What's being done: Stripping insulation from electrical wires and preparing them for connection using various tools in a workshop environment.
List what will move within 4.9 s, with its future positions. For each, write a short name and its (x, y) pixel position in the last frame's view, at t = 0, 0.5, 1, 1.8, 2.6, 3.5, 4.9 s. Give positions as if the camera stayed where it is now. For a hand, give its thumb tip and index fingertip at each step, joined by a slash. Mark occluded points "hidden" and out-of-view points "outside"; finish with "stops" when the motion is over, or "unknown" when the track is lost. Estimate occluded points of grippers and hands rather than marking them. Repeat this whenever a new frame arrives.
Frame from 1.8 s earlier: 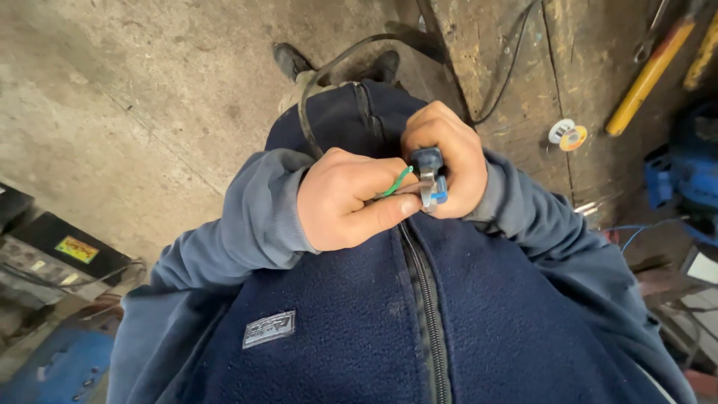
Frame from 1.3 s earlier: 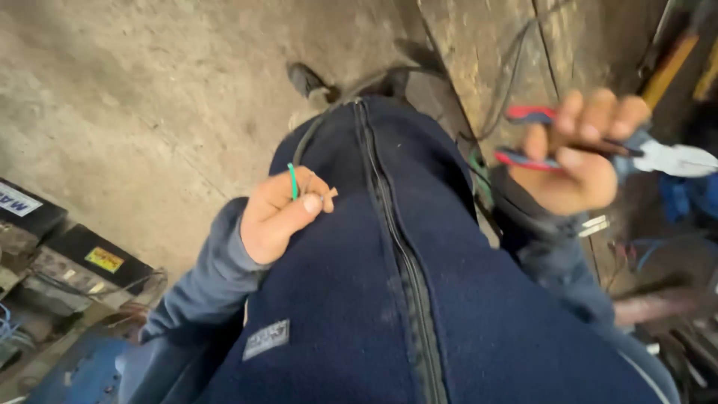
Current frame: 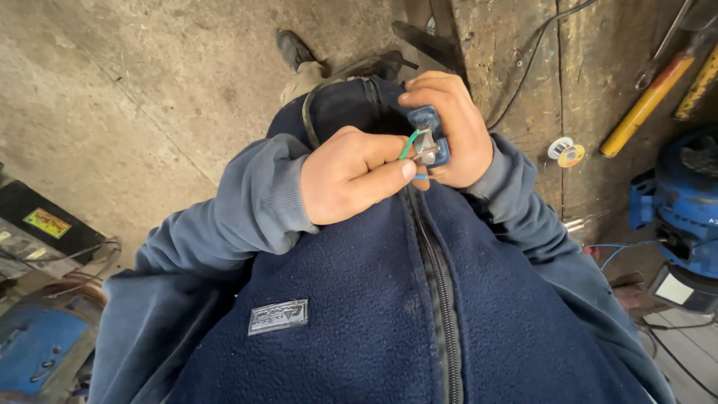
red and blue cutting pliers: (429, 136) (428, 141) (434, 142) (430, 136) (428, 141) (437, 149) (429, 170)
black three-core electrical cable: (393, 163) (394, 165) (396, 162) (396, 163) (384, 173) (399, 171) (393, 195)
left hand: (410, 170)/(422, 185) (408, 173)/(417, 193) (413, 170)/(406, 168) (408, 175)/(422, 190) (405, 187)/(388, 184) (415, 178)/(418, 192) (410, 203)/(411, 211)
right hand: (395, 159)/(410, 96) (397, 157)/(407, 103) (404, 135)/(422, 109) (398, 115)/(413, 96) (391, 151)/(411, 103) (399, 161)/(422, 115) (385, 193)/(404, 152)

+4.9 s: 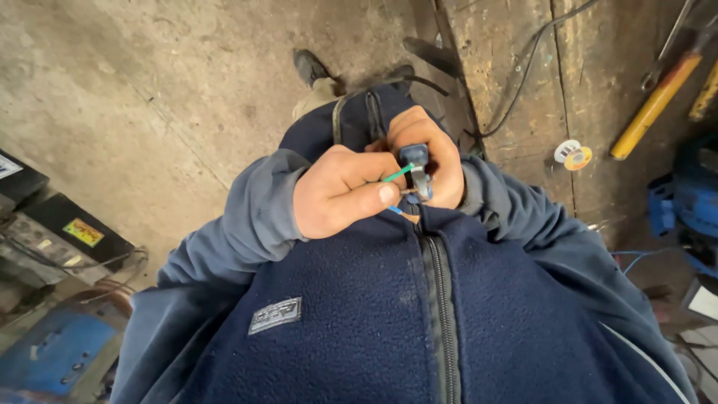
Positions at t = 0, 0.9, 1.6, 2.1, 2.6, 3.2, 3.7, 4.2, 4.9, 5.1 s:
red and blue cutting pliers: (416, 163) (529, 110) (411, 136) (410, 141) (408, 145) (407, 134) (402, 132) (410, 132) (490, 83) (593, 71)
black three-core electrical cable: (379, 185) (367, 159) (374, 162) (379, 165) (377, 166) (369, 166) (359, 172) (359, 173) (343, 175) (333, 143)
left hand: (394, 191)/(398, 203) (369, 160)/(381, 170) (378, 166)/(389, 177) (383, 171)/(389, 181) (382, 171)/(389, 181) (375, 160)/(385, 169) (365, 158)/(381, 177) (366, 159)/(383, 177) (352, 161)/(354, 181) (332, 142)/(343, 140)
right hand: (374, 185)/(393, 147) (481, 147)/(483, 129) (382, 169)/(368, 103) (376, 174)/(361, 108) (376, 176)/(361, 118) (366, 160)/(369, 102) (351, 148)/(356, 94) (369, 123)/(372, 105) (427, 111)/(420, 88) (552, 75)/(574, 38)

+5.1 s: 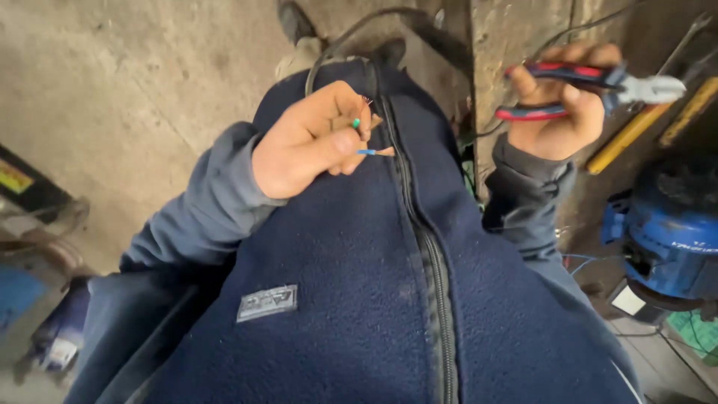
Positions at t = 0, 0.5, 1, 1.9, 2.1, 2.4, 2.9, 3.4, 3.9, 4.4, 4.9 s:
red and blue cutting pliers: (600, 90) (602, 34) (563, 45) stops
black three-core electrical cable: (352, 137) (354, 115) (368, 110) (450, 105) (467, 113) (476, 117) (455, 129) (478, 131) stops
left hand: (354, 137)/(361, 135) (376, 123)/(375, 90) (381, 118)/(373, 103) (422, 105)/(423, 113) (443, 112)/(448, 114) (477, 121)/(477, 130) (469, 132)/(472, 142) (484, 132)/(484, 142) (489, 130)/(486, 138) (485, 127)/(484, 137) (489, 130)/(485, 144)
right hand: (572, 91)/(600, 57) (593, 65)/(634, 19) (416, 108)/(414, 101) (515, 134)/(511, 118) (525, 138)/(521, 125) (517, 130)/(507, 120) (493, 127)/(479, 119) (520, 139)/(506, 118) (520, 125)/(503, 121) (512, 132)/(505, 126) (559, 127)/(545, 112)

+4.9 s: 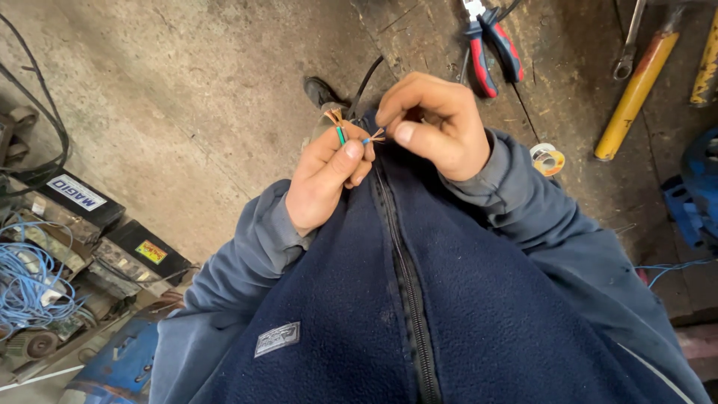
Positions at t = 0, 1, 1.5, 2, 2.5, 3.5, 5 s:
black three-core electrical cable: (348, 143) (340, 139) (338, 142) (334, 140) (297, 129) (220, 148) (240, 67)
left hand: (353, 143)/(368, 156) (347, 139)/(360, 151) (346, 142)/(357, 158) (340, 141)/(351, 153) (300, 130)/(311, 144) (230, 143)/(231, 158) (250, 72)/(256, 90)
right hand: (405, 125)/(391, 114) (370, 136)/(379, 126) (365, 139)/(367, 128) (366, 142)/(372, 139) (330, 153)/(341, 134) (234, 176)/(239, 167) (287, 80)/(290, 69)

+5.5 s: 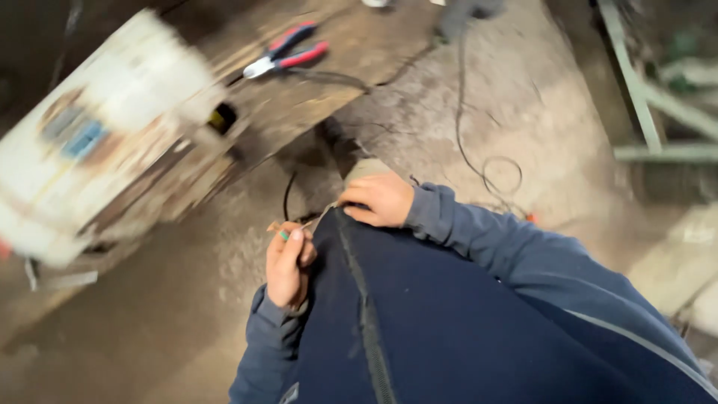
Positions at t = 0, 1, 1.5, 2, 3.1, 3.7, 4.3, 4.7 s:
black three-core electrical cable: (287, 236) (383, 103) (407, 58) (404, 57) (400, 62) (395, 61) (396, 52) (396, 51)
left hand: (297, 231)/(305, 238) (391, 93)/(402, 103) (417, 50)/(425, 63) (414, 48)/(422, 62) (410, 53)/(419, 64) (405, 50)/(414, 63) stops
right hand: (351, 213)/(344, 205) (435, 71)/(412, 58) (458, 56)/(433, 34) (450, 62)/(426, 32) (436, 48)/(419, 30) (433, 44)/(415, 28) (418, 29)/(409, 30) (412, 23)/(408, 29)

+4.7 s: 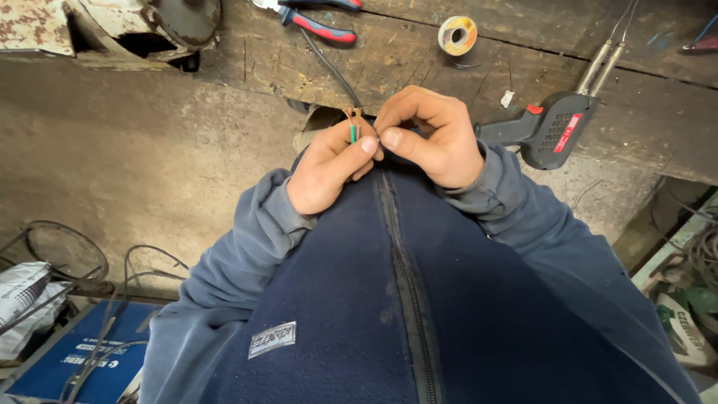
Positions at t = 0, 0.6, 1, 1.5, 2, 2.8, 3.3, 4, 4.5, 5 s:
black three-core electrical cable: (357, 139) (350, 135) (351, 139) (354, 152) (323, 159) (125, 160) (62, 187) (85, 200) (174, 185) (302, 196)
red-handled screwdriver: hidden hidden hidden hidden hidden hidden hidden outside (221, 164) (388, 185)
left hand: (370, 141)/(375, 157) (362, 137)/(369, 152) (363, 143)/(367, 160) (368, 158)/(366, 176) (335, 164)/(336, 178) (130, 160)/(140, 168) (53, 179)/(62, 184) (80, 194)/(89, 195) (182, 188)/(205, 195) (333, 198)/(335, 191)
right hand: (388, 135)/(386, 132) (384, 137)/(381, 129) (379, 144)/(377, 135) (382, 160)/(380, 150) (348, 160)/(349, 158) (119, 156)/(124, 151) outside outside (231, 194)/(233, 149) (409, 202)/(403, 162)

